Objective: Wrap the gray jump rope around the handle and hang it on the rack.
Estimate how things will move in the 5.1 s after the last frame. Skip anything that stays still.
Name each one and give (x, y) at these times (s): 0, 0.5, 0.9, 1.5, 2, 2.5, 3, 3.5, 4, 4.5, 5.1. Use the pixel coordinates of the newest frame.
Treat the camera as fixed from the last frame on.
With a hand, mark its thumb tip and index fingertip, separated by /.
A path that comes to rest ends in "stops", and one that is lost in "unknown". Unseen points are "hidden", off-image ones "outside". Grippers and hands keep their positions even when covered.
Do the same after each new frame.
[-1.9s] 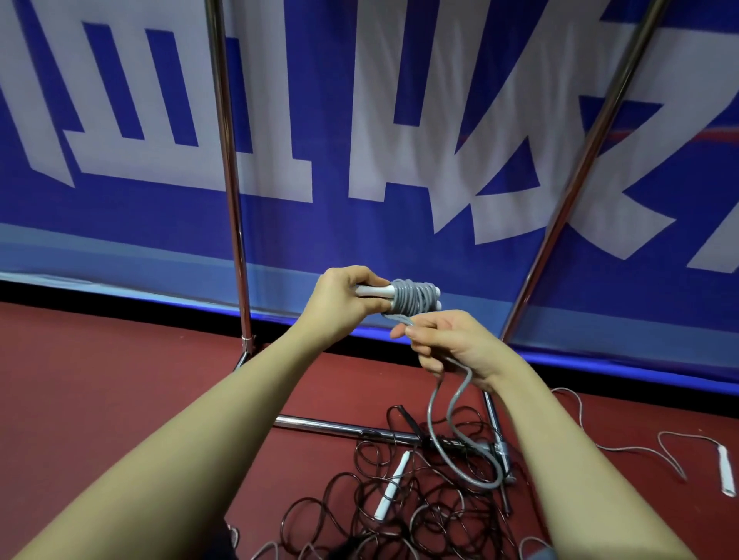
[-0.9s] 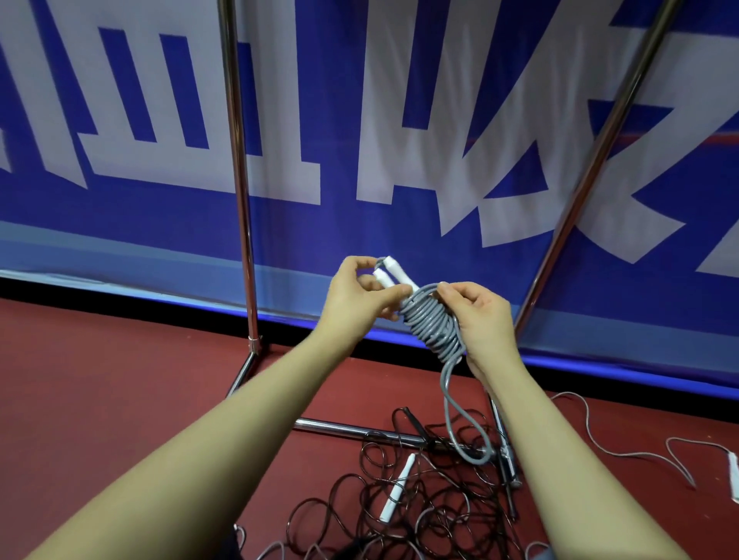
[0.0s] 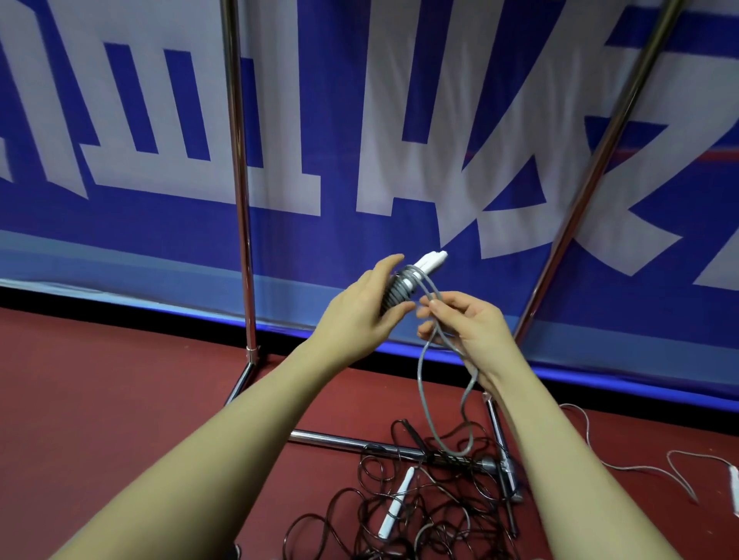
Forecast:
gray jump rope with white handles: (406, 284) (432, 282) (418, 288) (412, 271) (406, 277) (427, 273) (412, 273) (414, 270) (419, 275) (429, 282) (420, 274)
left hand: (412, 300)/(401, 254) (421, 284)/(426, 260) (407, 272)/(416, 262) (408, 291)/(402, 232) (409, 294)/(406, 246) (415, 281)/(427, 253) (415, 294)/(409, 237) (413, 291)/(412, 243) (423, 287)/(421, 239) (423, 280)/(433, 247) (422, 283)/(421, 237)
right hand: (429, 303)/(421, 302) (440, 302)/(431, 289) (440, 301)/(430, 286) (434, 301)/(421, 275) (432, 308)/(419, 283) (444, 291)/(432, 274) (438, 295)/(421, 273) (440, 295)/(423, 275) (444, 283)/(432, 273) (448, 289)/(441, 280) (440, 291)/(429, 272)

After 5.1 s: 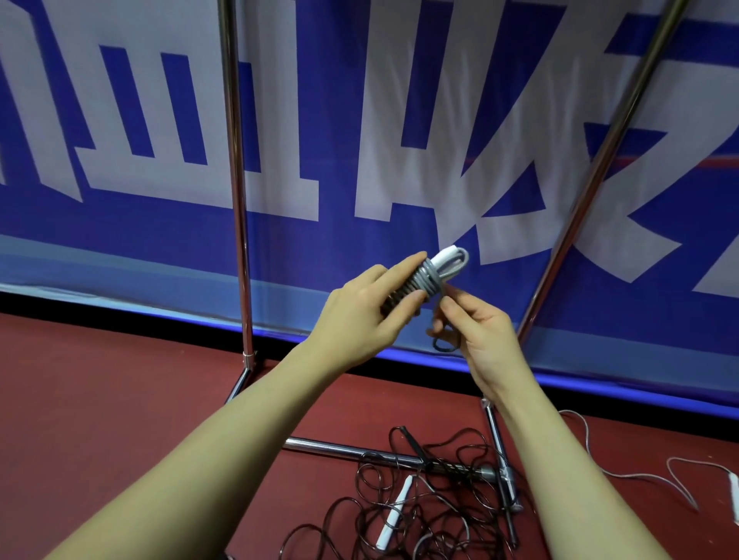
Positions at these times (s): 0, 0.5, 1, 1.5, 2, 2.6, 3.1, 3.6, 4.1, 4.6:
gray jump rope with white handles: (419, 283) (419, 274) (416, 283) (419, 292) (420, 294) (430, 287) (422, 285) (416, 284) (434, 286) (437, 288)
left hand: (422, 293)/(421, 246) (413, 288)/(414, 240) (411, 293)/(415, 245) (421, 319)/(424, 258) (424, 320)/(426, 264) (422, 299)/(432, 254) (424, 300)/(440, 259) (419, 298)/(431, 262) (431, 294)/(439, 258) (440, 305)/(430, 253)
right hand: (440, 300)/(428, 280) (437, 303)/(425, 284) (436, 301)/(423, 295) (441, 298)/(431, 306) (442, 296)/(430, 305) (445, 291)/(434, 278) (445, 292)/(437, 291) (449, 284)/(446, 292) (453, 291)/(453, 289) (459, 289)/(462, 296)

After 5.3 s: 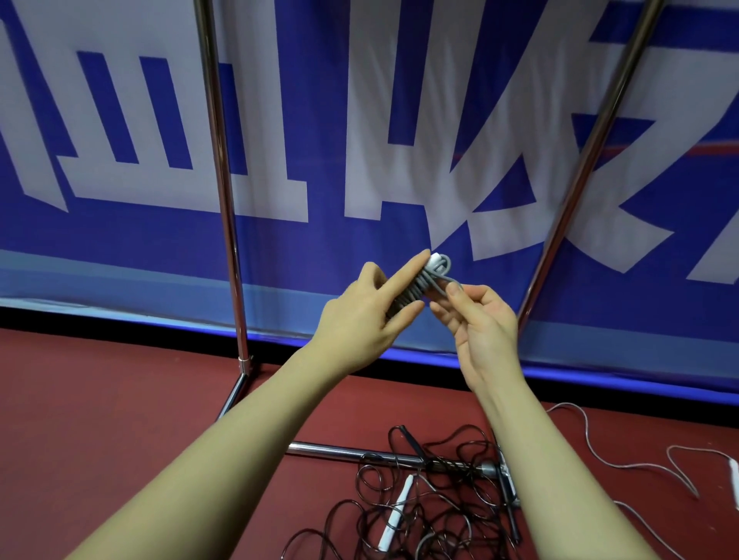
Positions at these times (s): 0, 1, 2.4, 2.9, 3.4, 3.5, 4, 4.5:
gray jump rope with white handles: (418, 288) (423, 314) (435, 304) (427, 294) (436, 309) (437, 305) (437, 299) (438, 295)
left hand: (418, 298)/(424, 244) (437, 329)/(444, 277) (443, 323)/(434, 262) (434, 309)/(435, 257) (442, 328)/(447, 271) (440, 326)/(445, 271) (437, 320)/(446, 262) (433, 313)/(446, 261)
right hand: (449, 285)/(453, 290) (459, 278)/(454, 275) (455, 285)/(457, 283) (455, 280)/(455, 270) (462, 278)/(462, 264) (460, 281)/(463, 271) (454, 285)/(450, 282) (454, 282)/(448, 282)

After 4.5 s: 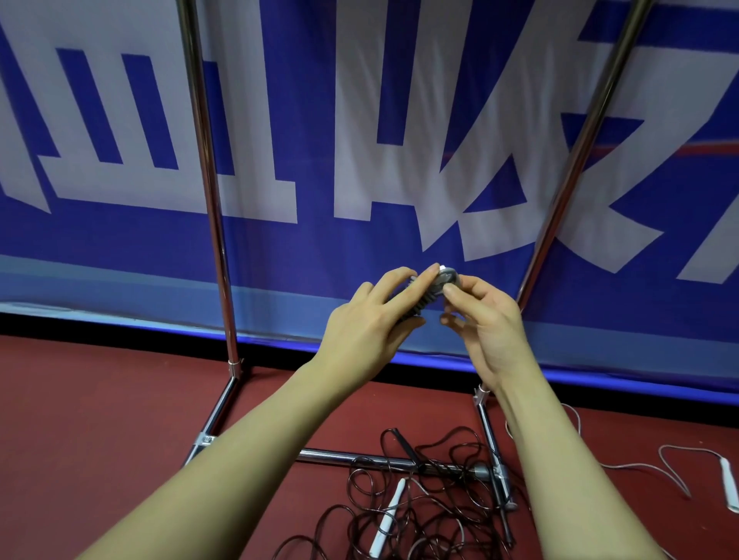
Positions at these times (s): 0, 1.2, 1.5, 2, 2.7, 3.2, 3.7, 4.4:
gray jump rope with white handles: (425, 297) (421, 304) (416, 299) (414, 299) (406, 304) (407, 303) (401, 312) (415, 302)
left hand: (420, 316)/(433, 262) (406, 323)/(415, 285) (409, 315)/(414, 270) (408, 317)/(410, 273) (400, 316)/(392, 265) (405, 315)/(402, 269) (403, 318)/(402, 265) (410, 320)/(405, 265)
right hand: (442, 284)/(435, 283) (434, 288)/(430, 302) (434, 289)/(435, 279) (427, 289)/(420, 294) (416, 301)/(412, 313) (427, 289)/(429, 290) (434, 285)/(428, 281) (462, 250)/(461, 251)

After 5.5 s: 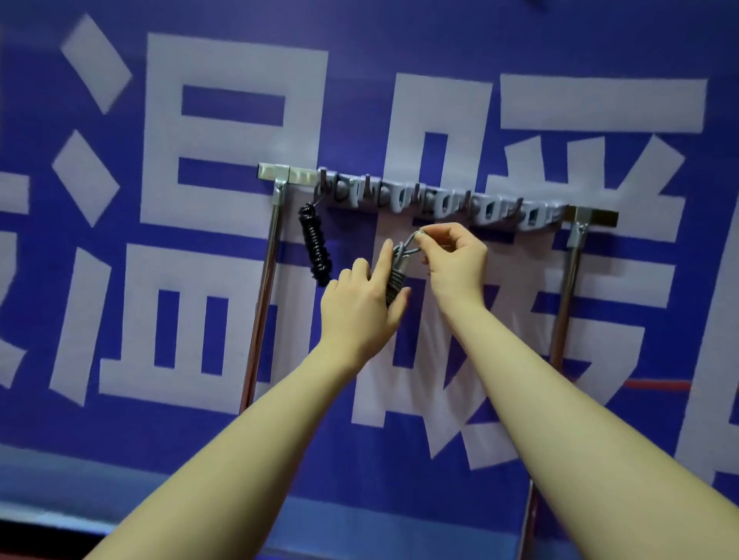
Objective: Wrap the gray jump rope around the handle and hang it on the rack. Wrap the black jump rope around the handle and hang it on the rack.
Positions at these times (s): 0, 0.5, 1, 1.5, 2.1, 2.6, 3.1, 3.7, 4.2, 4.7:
gray jump rope with white handles: (397, 275) (362, 200) (361, 223) (362, 268) stops
left hand: (403, 284)/(381, 246) (359, 212)/(346, 180) (358, 236)/(347, 208) (340, 263)/(335, 250) (361, 507)/(362, 478) outside outside outside (421, 529)/(429, 534) (380, 486)/(390, 485)
right hand: (417, 231)/(416, 231) (371, 168)/(374, 163) (366, 179)/(367, 190) (389, 250)/(385, 251) (412, 505)/(407, 495) outside outside outside (453, 539)/(445, 532) (423, 540)/outside

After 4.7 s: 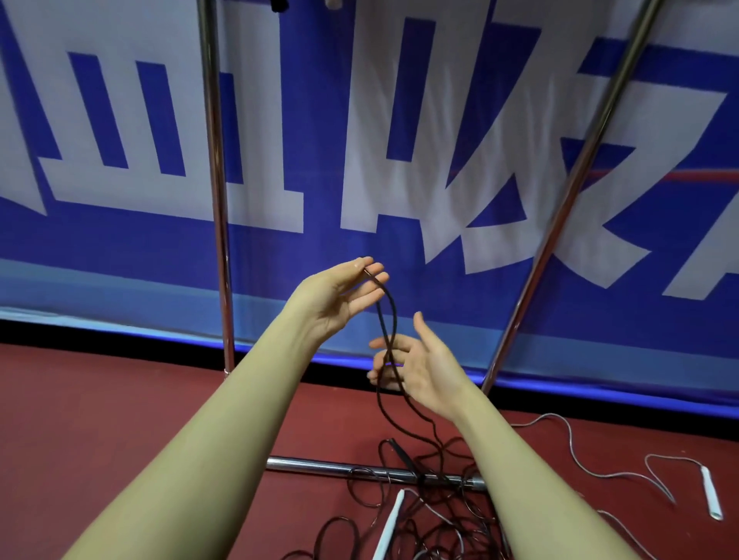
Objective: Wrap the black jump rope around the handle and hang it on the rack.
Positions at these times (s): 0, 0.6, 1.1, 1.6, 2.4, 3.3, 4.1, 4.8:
black jump rope: (390, 341) (425, 350) (409, 328) (421, 353) (395, 343) (427, 360) (368, 354) (392, 355)
left hand: (364, 263)/(374, 262) (398, 321)/(427, 369) (377, 273)/(384, 269) (365, 295)/(394, 326) (373, 276)/(379, 275) (413, 333)/(422, 371) (373, 308)/(371, 308) (407, 346)/(414, 345)
right hand: (409, 313)/(368, 350) (467, 291)/(466, 293) (425, 312)/(392, 332) (452, 286)/(452, 312) (411, 325)/(384, 343) (470, 298)/(469, 296) (398, 352)/(385, 366) (462, 306)/(452, 302)

